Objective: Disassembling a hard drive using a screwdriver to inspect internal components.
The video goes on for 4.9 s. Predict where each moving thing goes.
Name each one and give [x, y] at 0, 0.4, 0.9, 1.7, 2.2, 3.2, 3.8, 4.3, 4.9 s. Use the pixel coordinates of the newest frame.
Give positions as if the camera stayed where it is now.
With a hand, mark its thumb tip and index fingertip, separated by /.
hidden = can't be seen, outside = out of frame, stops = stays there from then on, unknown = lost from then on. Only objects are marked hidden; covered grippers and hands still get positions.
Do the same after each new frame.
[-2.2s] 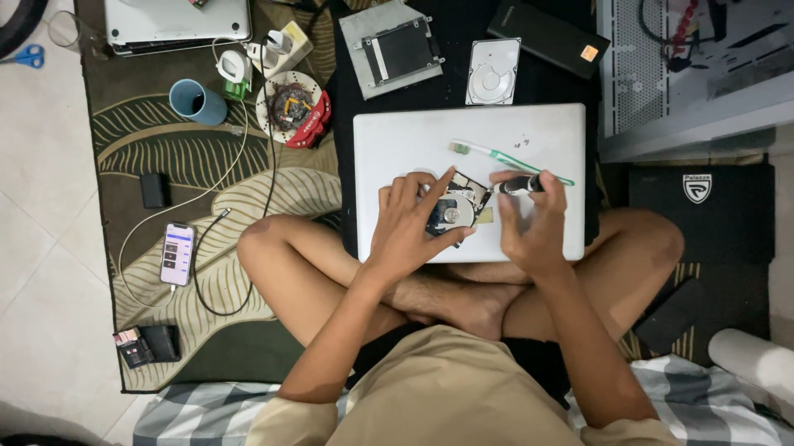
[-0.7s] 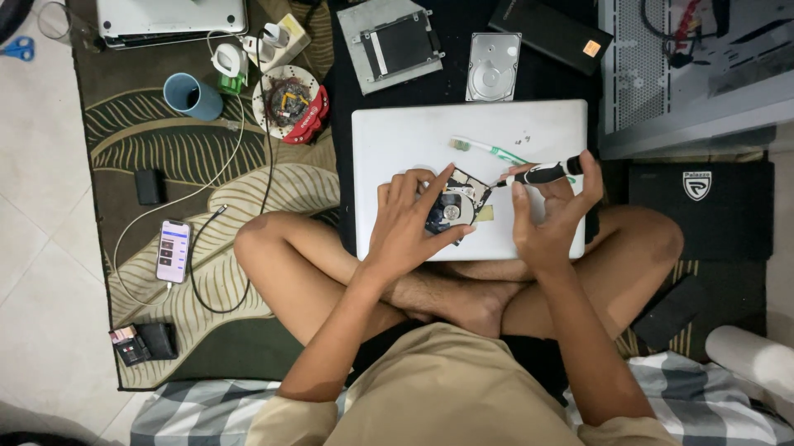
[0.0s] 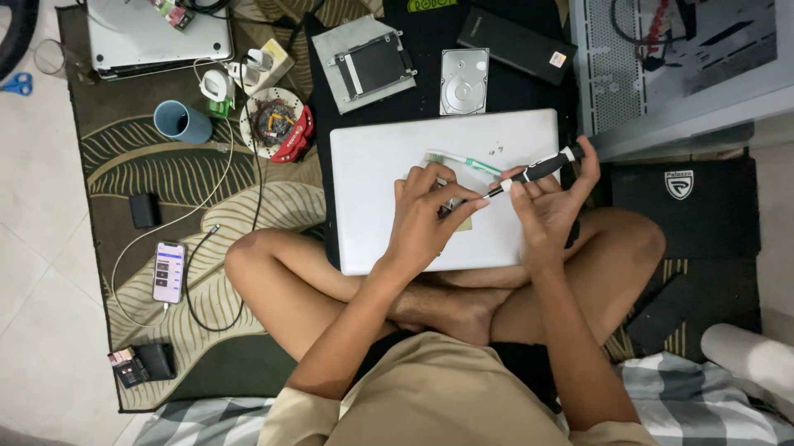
black and white screwdriver: [537, 171] [566, 168] [566, 165] [527, 175] [505, 179] [478, 204] [481, 204] [487, 203] [480, 206]
open hard drive: [444, 203] [444, 203] [444, 203] [441, 211] [437, 214] stops
left hand: [485, 203]/[480, 199] [496, 155]/[501, 153] [498, 149]/[507, 125] [440, 243]/[438, 185] [451, 237]/[438, 188] stops
right hand: [515, 183]/[589, 141] [541, 175]/[623, 149] [539, 176]/[624, 147] [505, 187]/[578, 150] [484, 195]/[540, 153] [456, 214]/[485, 190] [461, 212]/[490, 193] [463, 207]/[476, 195] [455, 220]/[478, 185]

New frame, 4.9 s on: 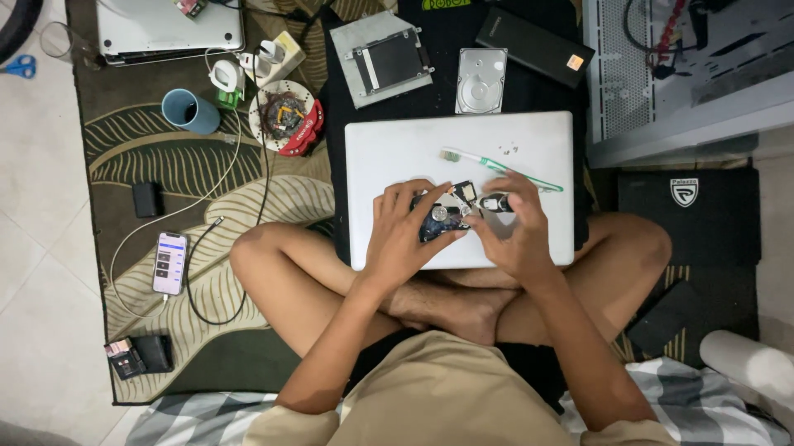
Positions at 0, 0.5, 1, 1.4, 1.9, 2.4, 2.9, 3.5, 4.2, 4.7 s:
black and white screwdriver: [495, 203] [493, 204] [498, 199] [525, 184] [542, 169] [588, 171] [602, 175] [579, 169] [513, 203] [494, 214]
left hand: [463, 235]/[452, 185] [462, 235]/[451, 184] [463, 235]/[451, 183] [462, 234]/[449, 182] [491, 211]/[482, 197] [517, 178]/[511, 173] [514, 159]/[515, 158] [454, 226]/[455, 193] [456, 233]/[450, 182] [454, 234]/[449, 184]
right hand: [468, 217]/[495, 182] [469, 214]/[506, 190] [477, 206]/[513, 179] [496, 198]/[563, 163] [514, 184]/[598, 140] [554, 176]/[652, 165] [577, 180]/[657, 178] [546, 172]/[643, 158] [493, 218]/[557, 185] [477, 221]/[520, 196]

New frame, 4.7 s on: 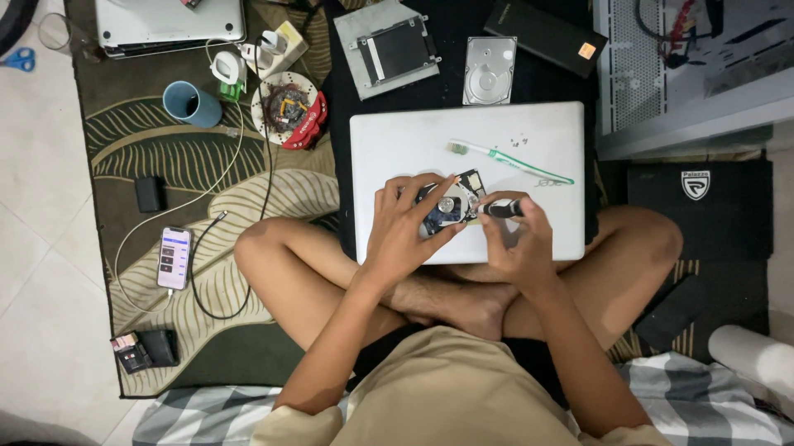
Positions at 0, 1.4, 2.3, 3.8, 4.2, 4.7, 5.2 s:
black and white screwdriver: [501, 209] [490, 214] [489, 223] [493, 218] [496, 216] [498, 212] [510, 204]
right hand: [483, 217]/[528, 192] [468, 221]/[499, 196] [476, 224]/[501, 218] [473, 224]/[510, 203] [479, 221]/[514, 201] [481, 220]/[524, 195] [503, 214]/[555, 186]

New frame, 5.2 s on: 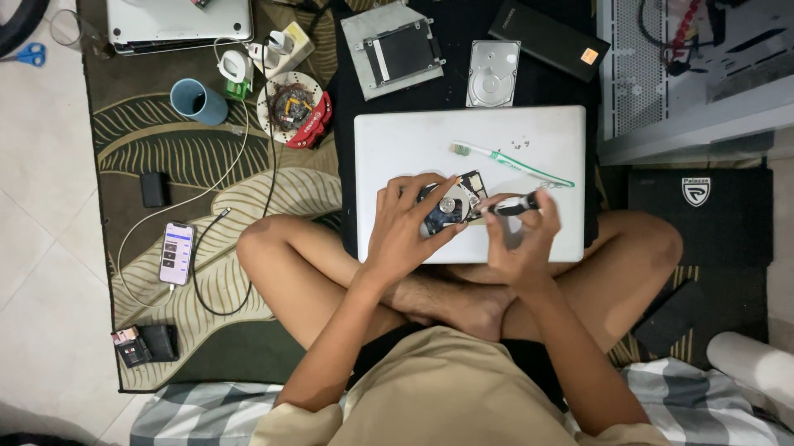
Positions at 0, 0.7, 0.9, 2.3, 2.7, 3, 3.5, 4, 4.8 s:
black and white screwdriver: [512, 206] [556, 192] [592, 191] [559, 195] [506, 223] [508, 230] [501, 251] [520, 236] [537, 232]
open hard drive: [452, 204] [466, 204] [466, 204] [458, 204] [483, 211] [482, 212] [473, 225] [495, 219] [511, 218]
left hand: [461, 230]/[458, 179] [495, 222]/[492, 210] [499, 205]/[499, 199] [472, 233]/[454, 178] [490, 235]/[476, 190] [454, 222]/[478, 191] [400, 193]/[471, 171] [476, 216]/[466, 188] [474, 215]/[468, 179]
right hand: [505, 215]/[557, 188] [529, 197]/[612, 169] [567, 191]/[653, 183] [540, 201]/[550, 173] [486, 238]/[486, 198] [476, 248]/[486, 208] [464, 257]/[476, 217] [503, 242]/[499, 221] [544, 238]/[526, 218]

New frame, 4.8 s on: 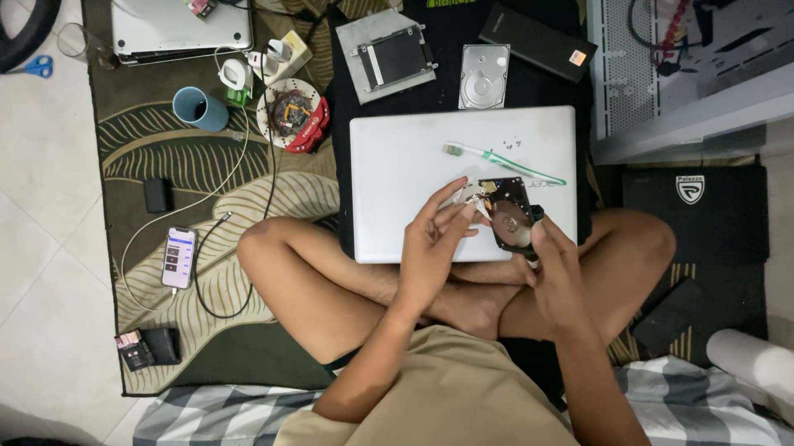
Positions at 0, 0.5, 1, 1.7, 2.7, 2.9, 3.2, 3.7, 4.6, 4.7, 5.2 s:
black and white screwdriver: [535, 229] [539, 231] [529, 237] [512, 234] [511, 232] [527, 230] [501, 206] [497, 191] [525, 207] [511, 205] [513, 201]
open hard drive: [509, 216] [510, 221] [498, 222] [481, 218] [474, 219] stops
left hand: [471, 212]/[464, 177] [464, 214]/[462, 200] [466, 206]/[462, 201] [458, 198]/[456, 195] [463, 201]/[458, 196] [466, 203]/[460, 197] [467, 206]/[460, 199] [467, 209]/[462, 201] [474, 210]/[468, 200] [474, 213]/[472, 203] [473, 218]/[468, 202]
right hand: [541, 235]/[523, 216] [547, 234]/[512, 215] [533, 235]/[508, 207] [501, 227]/[492, 231] [489, 235]/[503, 217] [498, 218]/[502, 210] [475, 204]/[468, 189] [474, 202]/[474, 195] [497, 203]/[501, 221] [479, 202]/[486, 225] [490, 199]/[493, 221]

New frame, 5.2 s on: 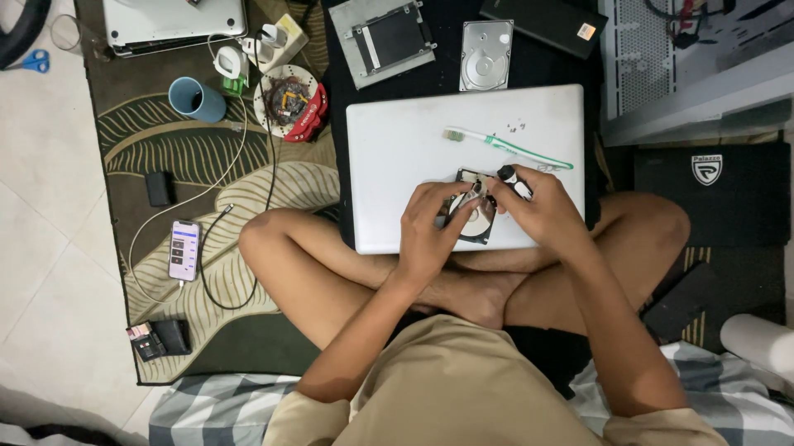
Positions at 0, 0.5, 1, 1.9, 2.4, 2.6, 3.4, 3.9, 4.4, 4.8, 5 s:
black and white screwdriver: [516, 183] [514, 183] [525, 181] [528, 179] [518, 180] [519, 179] [526, 177] [529, 177] [529, 180] [531, 177] [535, 177]
right hand: [492, 183]/[496, 205] [489, 181]/[496, 201] [503, 185]/[503, 193] [504, 181]/[508, 198] [493, 182]/[496, 196] [492, 181]/[496, 195] [497, 180]/[497, 183] [501, 180]/[496, 181] [496, 182]/[493, 177] [494, 187]/[497, 179] [498, 183]/[502, 177]

